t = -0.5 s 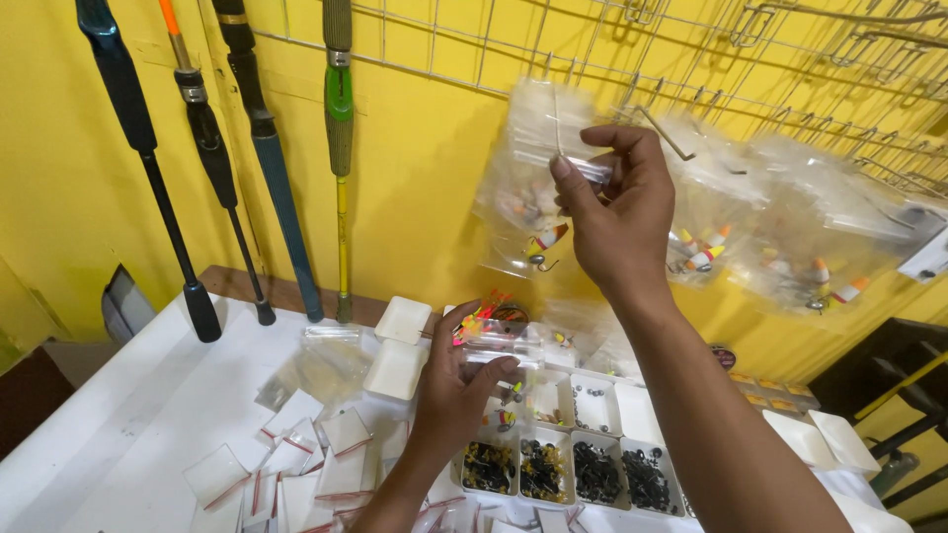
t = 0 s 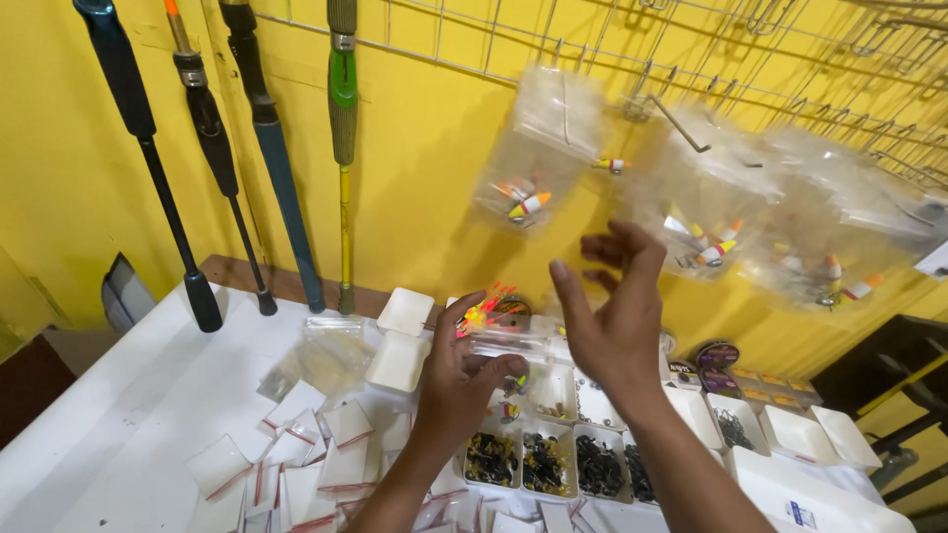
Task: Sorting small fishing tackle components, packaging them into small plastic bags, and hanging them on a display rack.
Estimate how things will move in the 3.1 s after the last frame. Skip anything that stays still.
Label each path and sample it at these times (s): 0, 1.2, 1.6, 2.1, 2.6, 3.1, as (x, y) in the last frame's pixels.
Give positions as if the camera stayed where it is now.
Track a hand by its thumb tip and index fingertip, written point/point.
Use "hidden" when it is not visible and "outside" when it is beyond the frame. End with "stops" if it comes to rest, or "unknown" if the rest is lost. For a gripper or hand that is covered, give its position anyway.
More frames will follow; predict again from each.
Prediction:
small clear bag with fishing float: hidden (557, 238) (551, 207) (554, 194) hidden hidden
small clear bag with yellow-tipped float: (507, 373) (497, 363) (496, 360) (531, 302) (556, 205) (558, 203)
left hand: (513, 362)/(487, 299) (495, 340)/(474, 298) (494, 340)/(473, 301) (508, 256)/(500, 238) (543, 149)/(534, 142) (548, 146)/(534, 143)
right hand: (558, 266)/(614, 225) (602, 207)/(616, 205) (590, 174)/(608, 178) (591, 170)/(607, 162) (568, 206)/(588, 187) (570, 207)/(586, 197)

